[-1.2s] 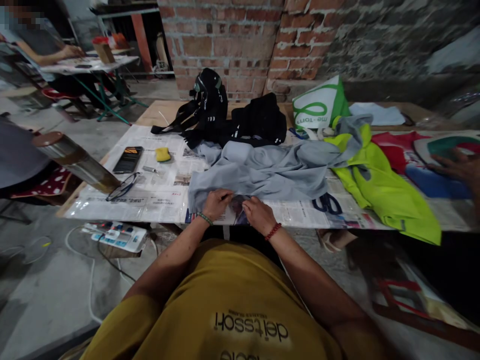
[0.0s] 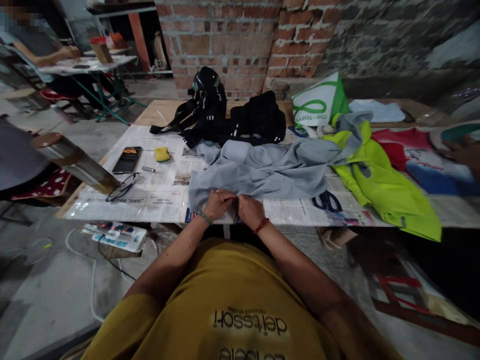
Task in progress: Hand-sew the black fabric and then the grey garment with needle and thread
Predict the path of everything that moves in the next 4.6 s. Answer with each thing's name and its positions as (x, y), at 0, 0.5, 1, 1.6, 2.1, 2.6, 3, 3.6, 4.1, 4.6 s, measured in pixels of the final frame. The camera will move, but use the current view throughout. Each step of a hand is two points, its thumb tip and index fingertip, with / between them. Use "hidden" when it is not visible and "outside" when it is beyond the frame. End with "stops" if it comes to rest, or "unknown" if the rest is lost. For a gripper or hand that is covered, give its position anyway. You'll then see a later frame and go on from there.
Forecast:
sewing needle with thread: (237, 197) (238, 194) (241, 188) (239, 186) (240, 182) (249, 163) (270, 135) (286, 128) (257, 159) (256, 159)
left hand: (231, 198)/(237, 198) (232, 197)/(237, 199) (232, 196)/(237, 196) (230, 197)/(234, 197) (230, 196)/(233, 197) (231, 198)/(234, 199) (232, 198)/(235, 199) (233, 199)/(235, 201) (183, 162)/(185, 160) (140, 155)/(125, 152)
right hand: (241, 201)/(238, 202) (240, 198)/(239, 194) (243, 188)/(244, 193) (240, 185)/(240, 189) (239, 182)/(239, 182) (249, 159)/(252, 160) (269, 134)/(269, 136) (287, 130)/(285, 130) (258, 156)/(256, 158) (257, 157)/(255, 159)

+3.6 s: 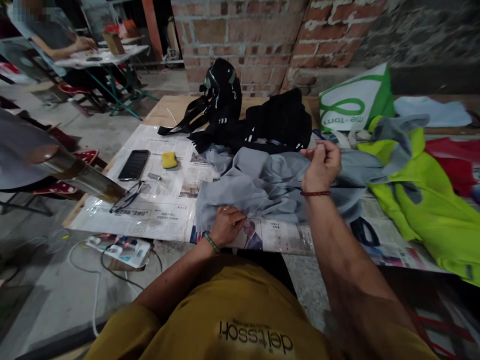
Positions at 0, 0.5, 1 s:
sewing needle with thread: (317, 143) (275, 172) (273, 172)
left hand: (244, 220)/(246, 222) (189, 176)/(191, 172) (146, 162)/(130, 158)
right hand: (318, 146)/(314, 144) (276, 170)/(273, 171) (275, 171)/(272, 171)

